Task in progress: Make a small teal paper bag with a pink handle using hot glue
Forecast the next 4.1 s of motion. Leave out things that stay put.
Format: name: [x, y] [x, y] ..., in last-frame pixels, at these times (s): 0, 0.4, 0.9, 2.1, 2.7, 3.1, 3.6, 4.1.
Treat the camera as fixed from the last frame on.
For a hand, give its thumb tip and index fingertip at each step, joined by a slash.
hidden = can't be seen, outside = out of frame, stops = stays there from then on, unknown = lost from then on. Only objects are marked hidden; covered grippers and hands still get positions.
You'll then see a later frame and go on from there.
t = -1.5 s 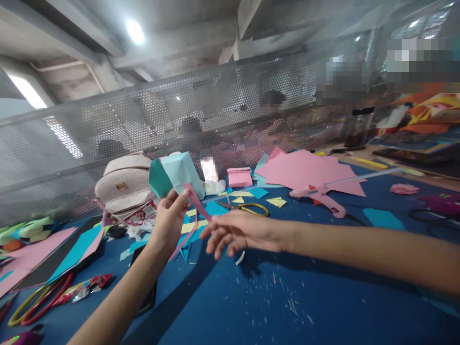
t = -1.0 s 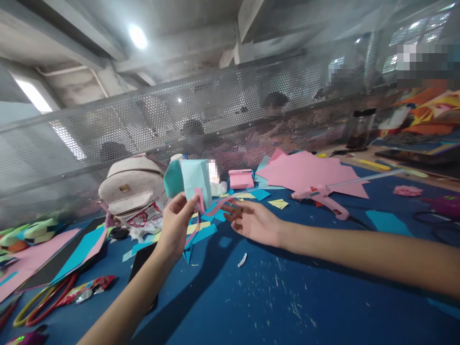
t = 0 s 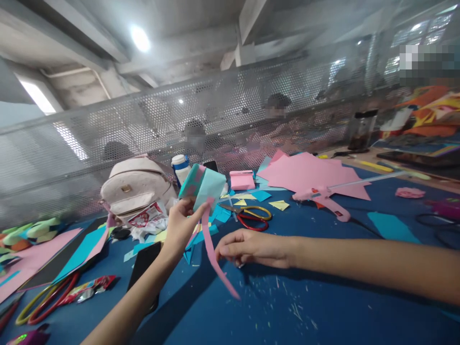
small teal paper bag: [203, 186] [210, 190] [212, 195] [218, 202] [221, 206] [226, 211] [226, 213] [227, 217]
pink paper handle strip: [213, 257] [206, 218] [192, 229] [229, 237] [233, 231] [239, 235] [240, 240] [242, 242]
left hand: [209, 203]/[206, 204] [212, 210]/[209, 211] [213, 211]/[208, 214] [217, 216]/[216, 218] [220, 218]/[221, 223] [221, 218]/[223, 225] [224, 219]/[225, 225] [225, 223]/[223, 231]
right hand: [220, 253]/[216, 259] [222, 239]/[215, 234] [206, 234]/[206, 238] [231, 219]/[225, 209] [238, 213]/[231, 210] [241, 217]/[240, 217] stops

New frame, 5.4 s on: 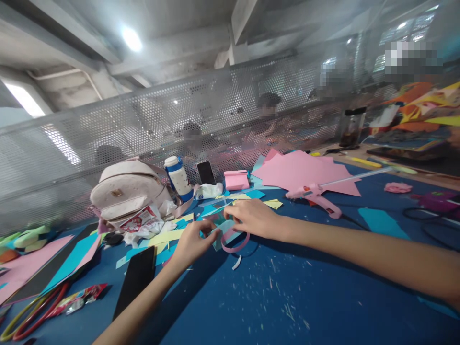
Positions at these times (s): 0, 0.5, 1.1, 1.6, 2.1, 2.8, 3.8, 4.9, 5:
pink paper handle strip: [236, 248] [237, 251] [238, 241] [238, 238] [239, 236] [221, 277] [214, 285] [214, 295] [214, 294]
pink hot glue gun: [313, 196] [313, 196] [313, 196] [313, 196] [313, 196] [313, 196] [276, 204] [269, 230] [269, 230]
left hand: [219, 229]/[216, 239] [228, 231]/[221, 234] [227, 230]/[222, 235] [226, 231]/[221, 235] [225, 231]/[221, 236] [226, 233]/[218, 242] [221, 230]/[219, 240] [226, 234]/[224, 245] [226, 235]/[223, 246]
right hand: [236, 224]/[231, 219] [234, 229]/[232, 221] [241, 220]/[235, 216] [244, 218]/[236, 215] [247, 217]/[238, 214] [265, 228]/[273, 232] [271, 216]/[268, 216] [267, 240]/[267, 238] [266, 240]/[267, 239]

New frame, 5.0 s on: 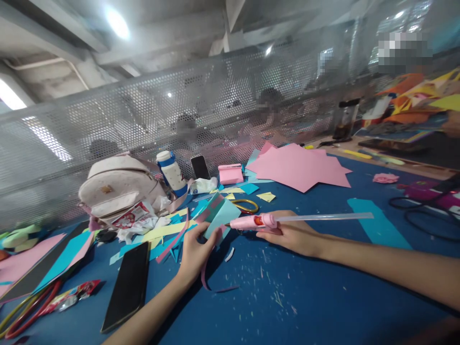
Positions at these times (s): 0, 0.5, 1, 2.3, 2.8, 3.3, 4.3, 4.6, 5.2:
small teal paper bag: [220, 217] [220, 217] [219, 216] [215, 215] [212, 212] [209, 209] [191, 193] [194, 194] [193, 199]
pink paper handle strip: [206, 286] [206, 286] [206, 286] [206, 284] [201, 285] [194, 282] [197, 251] [195, 256] [197, 224]
pink hot glue gun: [260, 222] [261, 220] [264, 217] [267, 209] [282, 187] [285, 198] stops
left hand: [219, 228]/[216, 239] [219, 228]/[215, 239] [219, 227]/[215, 240] [216, 225]/[213, 235] [213, 223]/[213, 231] [210, 220]/[210, 229] [194, 205]/[195, 211] [198, 207]/[201, 215] [197, 207]/[194, 217]
right hand: [258, 232]/[258, 230] [258, 230]/[263, 231] [261, 225]/[270, 226] [265, 215]/[276, 217] [282, 193]/[290, 204] [309, 221]/[317, 217] [215, 264]/[195, 265] [210, 267]/[202, 268] [201, 254]/[192, 253]

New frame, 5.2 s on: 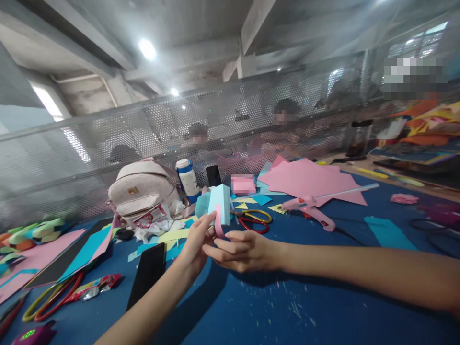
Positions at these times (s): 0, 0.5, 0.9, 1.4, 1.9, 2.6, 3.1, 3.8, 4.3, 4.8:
small teal paper bag: [217, 204] [217, 203] [220, 204] [212, 202] [212, 203] [213, 203] [223, 209] [223, 214] [224, 215] [228, 215]
pink paper handle strip: [219, 227] [247, 262] [241, 269] [228, 194] [223, 209] [225, 212] [235, 226] [237, 224] [237, 226] [238, 232]
left hand: [221, 211]/[216, 221] [221, 214]/[217, 220] [225, 215]/[223, 220] [222, 213]/[222, 213] [223, 214]/[223, 215] [223, 214]/[221, 220] [226, 223]/[225, 224] [224, 228]/[224, 226] stops
right hand: [222, 257]/[214, 254] [226, 245]/[224, 245] [230, 255]/[225, 257] [232, 206]/[222, 198] [235, 212]/[223, 207] [237, 202]/[227, 202] [241, 209]/[237, 211] [234, 208]/[236, 214] [235, 213]/[236, 214] [244, 219]/[247, 220]

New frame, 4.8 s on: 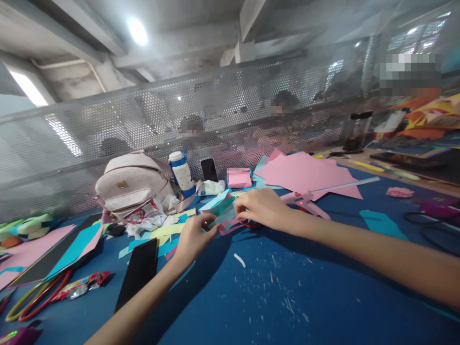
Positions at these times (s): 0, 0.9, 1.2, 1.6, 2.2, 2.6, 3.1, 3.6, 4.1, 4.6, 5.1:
small teal paper bag: [222, 210] [223, 210] [223, 210] [223, 210] [224, 212] [224, 212] [227, 211] [229, 215] [230, 218] [231, 221] [234, 222]
pink paper handle strip: [232, 227] [234, 233] [235, 233] [236, 234] [237, 237] [238, 238] [239, 231] [237, 232] [240, 237] [241, 243] [242, 239]
right hand: [238, 214]/[242, 214] [242, 211]/[243, 213] [242, 211]/[243, 213] [242, 211]/[244, 213] [238, 216]/[243, 212] [236, 217]/[242, 211] [242, 212]/[236, 199] [242, 219]/[243, 214] [249, 224]/[245, 217] [249, 227]/[245, 220] [246, 221]/[251, 222]

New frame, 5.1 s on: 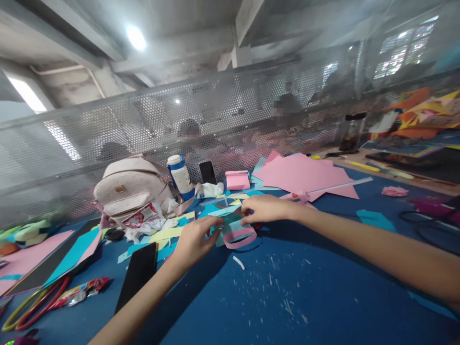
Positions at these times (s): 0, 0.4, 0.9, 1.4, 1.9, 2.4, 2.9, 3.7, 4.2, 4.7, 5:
small teal paper bag: [232, 224] [232, 222] [232, 222] [231, 221] [231, 221] [229, 220] [229, 216] [222, 200] [225, 205] [221, 211] [224, 214]
pink paper handle strip: [241, 241] [240, 237] [238, 234] [236, 234] [235, 233] [234, 232] [234, 240] [235, 218] [232, 224] [227, 233] [219, 228]
left hand: [216, 230]/[224, 227] [229, 242]/[230, 241] [223, 239]/[226, 238] [224, 241]/[221, 242] [220, 236]/[222, 238] [216, 241]/[221, 243] [221, 244]/[232, 243] [223, 221]/[218, 215] [225, 223]/[209, 205] [229, 225]/[226, 212] [222, 221]/[222, 217]
right hand: [244, 223]/[249, 223] [246, 218]/[248, 223] [246, 217]/[248, 222] [246, 216]/[248, 220] [245, 217]/[246, 221] [244, 213]/[242, 215] [230, 233]/[228, 226] [224, 207]/[228, 205] [224, 209]/[221, 204] [221, 216]/[216, 211] [256, 230]/[241, 216]

